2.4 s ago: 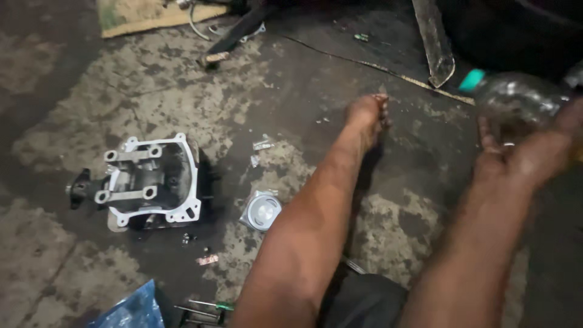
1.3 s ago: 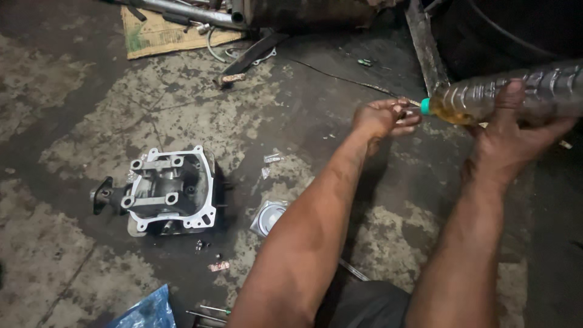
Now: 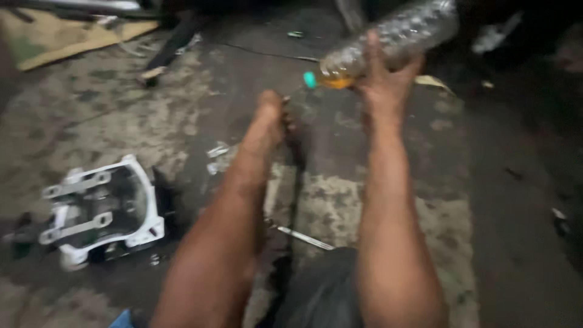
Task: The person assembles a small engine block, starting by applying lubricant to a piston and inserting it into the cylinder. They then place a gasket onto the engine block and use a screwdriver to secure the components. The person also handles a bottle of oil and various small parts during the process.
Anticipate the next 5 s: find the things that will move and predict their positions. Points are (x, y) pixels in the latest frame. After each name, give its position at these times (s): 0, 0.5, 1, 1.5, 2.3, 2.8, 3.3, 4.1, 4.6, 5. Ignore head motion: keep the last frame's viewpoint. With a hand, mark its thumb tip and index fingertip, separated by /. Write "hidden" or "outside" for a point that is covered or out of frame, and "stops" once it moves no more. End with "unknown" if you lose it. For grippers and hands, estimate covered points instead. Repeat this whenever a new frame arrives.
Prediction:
clear plastic bottle with green cap: (387, 44) (371, 36) (372, 35) (358, 77) (350, 104) (328, 115) stops
grey cloth rag: hidden hidden hidden hidden (245, 259) (247, 266) (160, 194) (124, 219) (73, 235) (90, 234)
small metal washers: hidden hidden (291, 96) (301, 86) hidden hidden (144, 204) hidden hidden hidden
left hand: (284, 92)/(292, 95) (280, 86)/(288, 87) (290, 83)/(297, 87) (296, 76)/(305, 72) (225, 141)/(225, 141) (134, 222)/(137, 219) (142, 213)/(144, 210) (117, 209)/(126, 213) (30, 221)/(100, 180) (67, 218)/(103, 177)
right hand: (370, 44)/(408, 37) (359, 26)/(391, 18) (356, 34)/(386, 29) (383, 55)/(360, 63) (352, 94)/(330, 101) (237, 224)/(251, 215) (188, 168)/(196, 143) (132, 209)/(132, 190) (113, 248)/(102, 226) (117, 205)/(128, 195)

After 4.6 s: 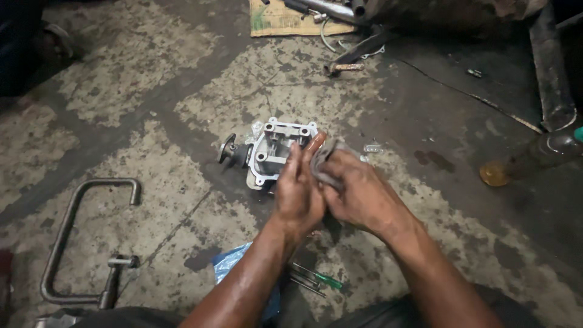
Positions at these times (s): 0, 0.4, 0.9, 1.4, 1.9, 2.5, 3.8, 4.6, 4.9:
grey cloth rag: (330, 164) (339, 169) (345, 165) (344, 164) (340, 164) (339, 178) (334, 159) (390, 133) (418, 179)
left hand: (292, 144)/(329, 135) (318, 152)/(338, 134) (338, 160)/(328, 131) (351, 173)/(335, 141) (331, 158)/(331, 145) (326, 160)/(326, 154) (305, 166)/(329, 154) (316, 160)/(333, 162) (292, 147)/(325, 137)
right hand: (328, 188)/(323, 169) (338, 158)/(342, 154) (335, 149)/(328, 144) (344, 141)/(340, 142) (344, 146)/(333, 146) (338, 152)/(334, 156) (347, 153)/(338, 148) (439, 107)/(404, 116) (378, 167)/(385, 150)

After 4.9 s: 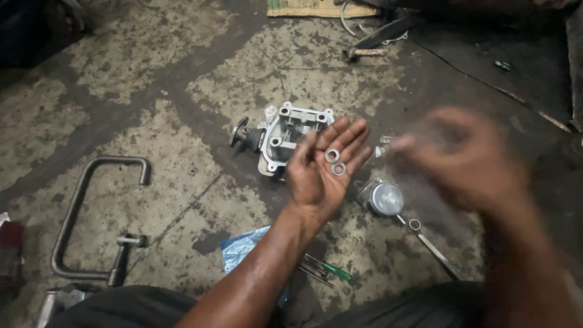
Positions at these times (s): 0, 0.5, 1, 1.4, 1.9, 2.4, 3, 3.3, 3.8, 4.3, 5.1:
grey cloth rag: (437, 173) (362, 183) (348, 266) stops
small metal washers: (335, 162) (337, 165) (338, 168) (339, 170) (357, 138) hidden hidden hidden hidden hidden hidden
left hand: (312, 131)/(348, 122) (325, 144)/(339, 130) (325, 143)/(347, 128) (323, 149)/(342, 137) (355, 137)/(358, 144) (247, 110)/(251, 105) (243, 120)/(247, 116) (253, 126)/(247, 113) (258, 121)/(255, 113) (239, 124)/(249, 125) (286, 121)/(263, 97)
right hand: (402, 157)/(410, 140) (339, 176)/(353, 168) (339, 179)/(336, 162) (345, 160)/(344, 153) (361, 134)/(357, 128) (358, 138)/(356, 130) (322, 141)/(322, 135) (324, 147)/(322, 140) (323, 145)/(323, 141) (329, 133)/(336, 122) (317, 140)/(331, 143)

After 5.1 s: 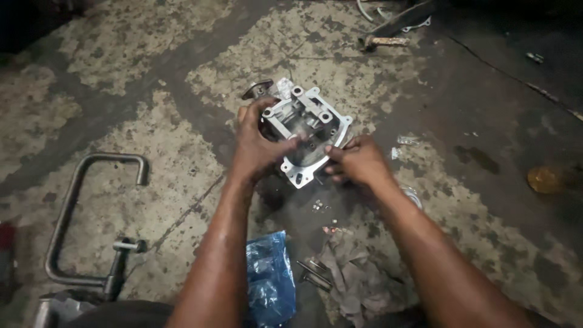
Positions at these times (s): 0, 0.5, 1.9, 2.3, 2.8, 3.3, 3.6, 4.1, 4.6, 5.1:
grey cloth rag: (360, 277) (360, 277) (360, 277) (397, 270) (404, 245) (404, 245) (404, 245) (404, 245) hidden hidden
green-handled screwdriver: hidden hidden hidden (346, 285) (335, 280) (361, 133) (359, 137) (347, 142) (346, 144) (356, 145)
left hand: (295, 130)/(270, 102) (304, 157)/(268, 139) (310, 153)/(269, 136) (311, 158)/(267, 139) (309, 160)/(265, 137) (303, 152)/(265, 136) stops
right hand: (328, 148)/(343, 150) (329, 145)/(348, 118) (333, 170)/(359, 147) (391, 252)/(393, 242) (359, 294)/(352, 280) (363, 128)/(362, 123) (356, 136)/(359, 130) (351, 135)/(353, 134) (348, 139)/(350, 135) (368, 132)/(368, 127)

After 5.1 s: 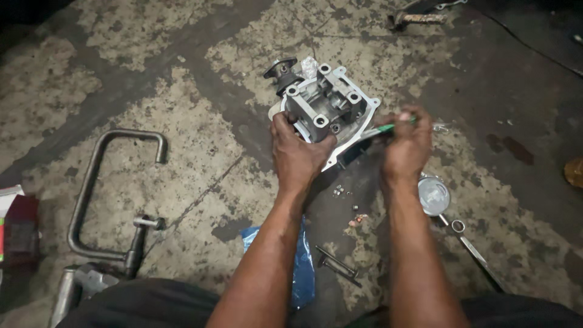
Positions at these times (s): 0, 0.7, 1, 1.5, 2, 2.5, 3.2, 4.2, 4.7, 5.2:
green-handled screwdriver: (385, 128) (351, 132) (350, 132) (360, 127) (357, 134) (355, 140) (356, 137) (392, 115) (373, 119) (370, 120)
left hand: (330, 136)/(290, 116) (333, 132)/(293, 120) (313, 124)/(294, 122) (255, 113)/(283, 96) (292, 106)/(307, 91) (333, 141)/(273, 92) (336, 136)/(283, 104) stops
right hand: (401, 113)/(401, 107) (335, 137)/(345, 122) (337, 139)/(346, 122) (327, 135)/(335, 114) (347, 123)/(351, 114) (340, 138)/(344, 129) (340, 138)/(344, 124) (387, 107)/(389, 97) (376, 111)/(384, 106) (381, 114)/(386, 109)

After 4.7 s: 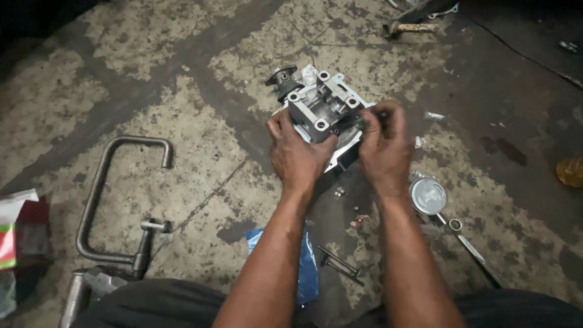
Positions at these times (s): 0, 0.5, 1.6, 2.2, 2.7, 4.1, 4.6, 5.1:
green-handled screwdriver: (369, 119) (366, 121) (362, 130) (376, 126) (368, 130) (392, 116) (350, 147) (325, 203)
left hand: (332, 137)/(286, 107) (332, 136)/(286, 106) (331, 140)/(286, 113) (331, 144)/(284, 111) (334, 140)/(286, 111) (329, 141)/(280, 108) (302, 96)/(340, 105) (305, 98)/(308, 96)
right hand: (371, 112)/(378, 108) (376, 115)/(380, 110) (358, 121)/(364, 118) (377, 118)/(383, 117) (364, 122)/(372, 117) (395, 108)/(402, 103) (325, 159)/(321, 136) (322, 222)/(333, 213)

